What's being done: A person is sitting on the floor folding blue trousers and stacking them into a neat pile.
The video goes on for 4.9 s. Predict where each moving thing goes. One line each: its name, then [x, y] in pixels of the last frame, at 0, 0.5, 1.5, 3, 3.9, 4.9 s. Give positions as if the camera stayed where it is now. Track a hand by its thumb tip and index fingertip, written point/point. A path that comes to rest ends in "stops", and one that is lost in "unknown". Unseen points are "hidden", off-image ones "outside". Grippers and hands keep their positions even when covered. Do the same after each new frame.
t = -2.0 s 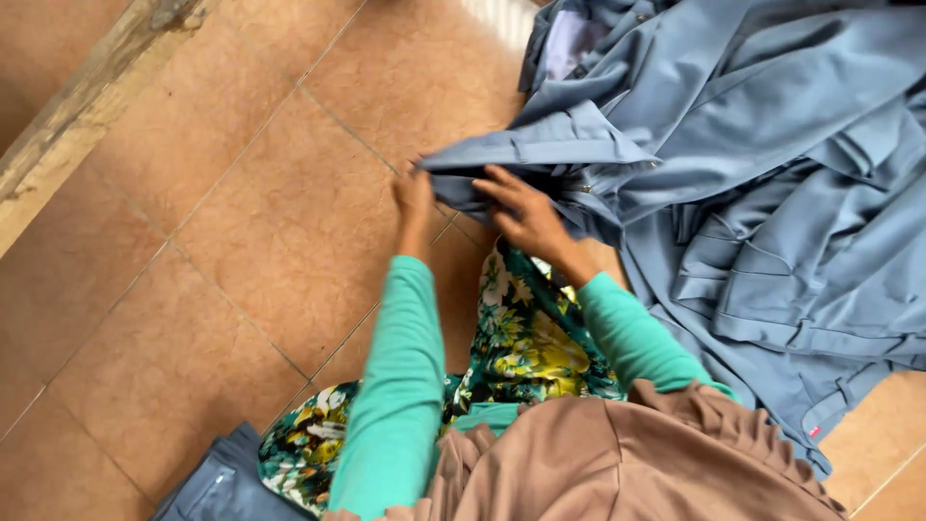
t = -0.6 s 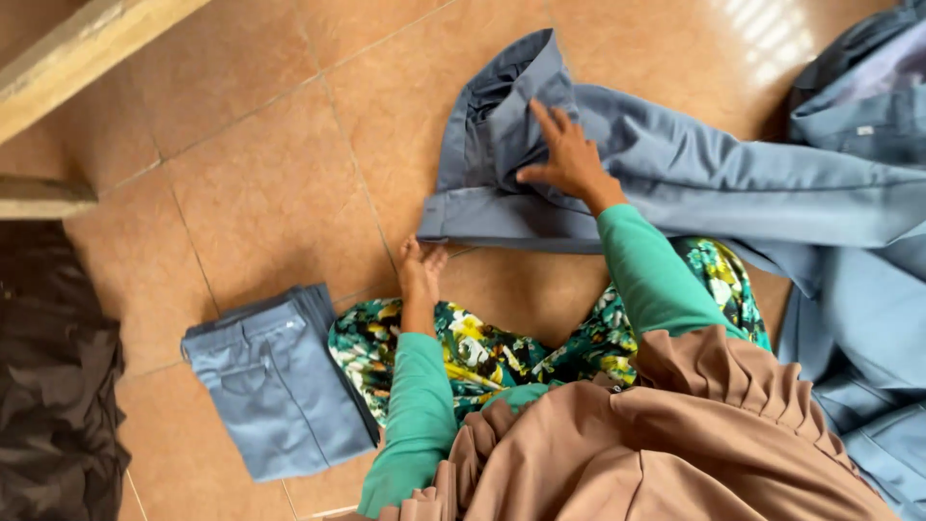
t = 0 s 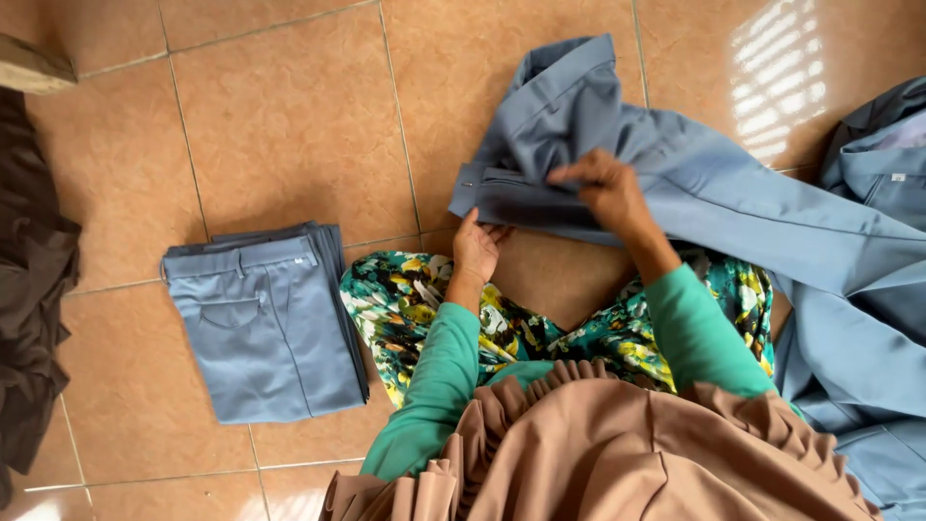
blue trousers: [723, 203] [670, 202] [644, 185] [592, 173] [541, 182] [460, 136]
left hand: [472, 205]/[487, 205] [453, 234]/[469, 228] [421, 226]/[467, 214] [343, 169]/[340, 194] [366, 183]/[390, 184] [231, 159]/[249, 146]
right hand: [581, 199]/[553, 176] [488, 237]/[497, 176] [483, 244]/[479, 205] [552, 227]/[537, 201] [563, 230]/[551, 203] [707, 132]/[698, 119]

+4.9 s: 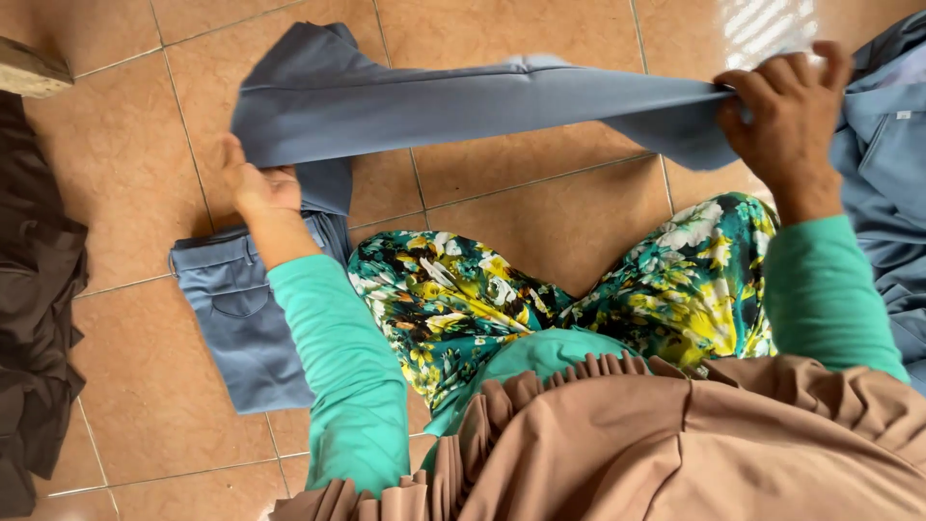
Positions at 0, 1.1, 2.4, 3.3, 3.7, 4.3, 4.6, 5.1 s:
blue trousers: [463, 104] [490, 124] [475, 142] [521, 135] [516, 131] [531, 133] [522, 145] [518, 144]
left hand: [224, 138]/[242, 124] [338, 172]/[335, 184] [383, 212]/[388, 214] [443, 202]/[431, 214] [443, 193]/[445, 203] [438, 172]/[438, 178] [446, 197]/[432, 206] [470, 204]/[455, 217]
right hand: [726, 90]/[717, 77] [584, 205]/[573, 186] [685, 98]/[694, 83] [777, 67]/[803, 57] [711, 183]/[713, 149] [764, 157]/[749, 158] [720, 197]/[717, 181] [689, 167]/[708, 167]

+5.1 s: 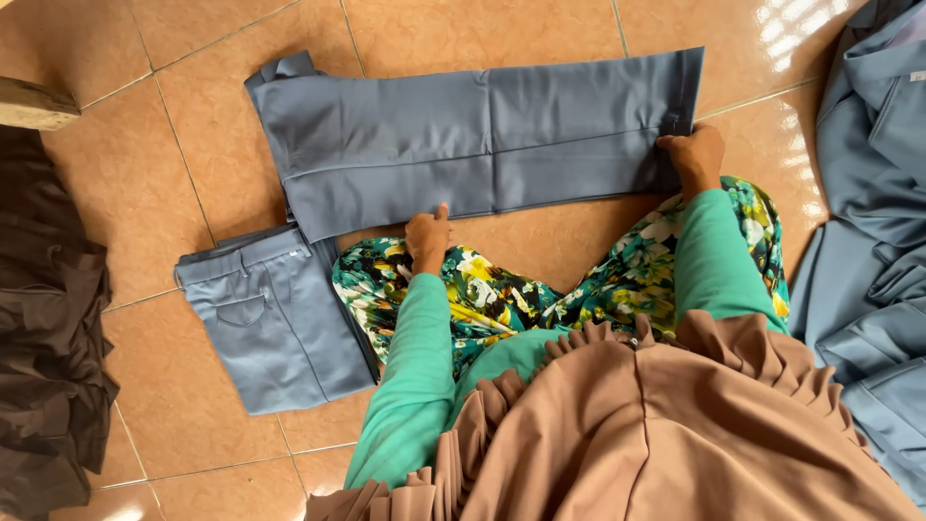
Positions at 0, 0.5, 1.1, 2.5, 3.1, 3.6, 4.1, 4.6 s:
blue trousers: [486, 142] [585, 132] [512, 132] [552, 127] [491, 172] [477, 140] [504, 164] [489, 213]
left hand: [447, 206]/[437, 221] [592, 184]/[580, 151] [466, 160]/[494, 154] [466, 176]/[463, 186] [442, 227]/[449, 218] [447, 149]/[445, 135] [496, 219]/[485, 230] [436, 267]/[437, 255]
right hand: [658, 139]/[679, 136] [885, 71]/[879, 26] [551, 147]/[557, 123] [528, 228]/[526, 184] [584, 236]/[551, 190] [532, 230]/[540, 217] [551, 235]/[549, 228] [564, 158]/[558, 154]

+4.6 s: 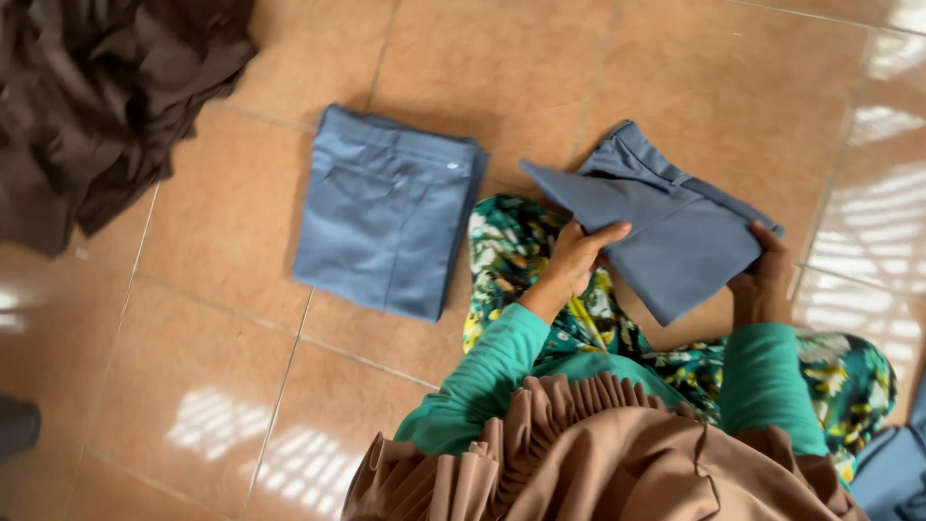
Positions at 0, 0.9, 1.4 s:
blue trousers: [668, 224] [368, 213] [374, 215]
left hand: [619, 232]/[619, 224] [359, 292]/[332, 297] [367, 299]/[325, 308]
right hand: [752, 229]/[745, 222] [446, 183]/[460, 158] [446, 186]/[462, 161]

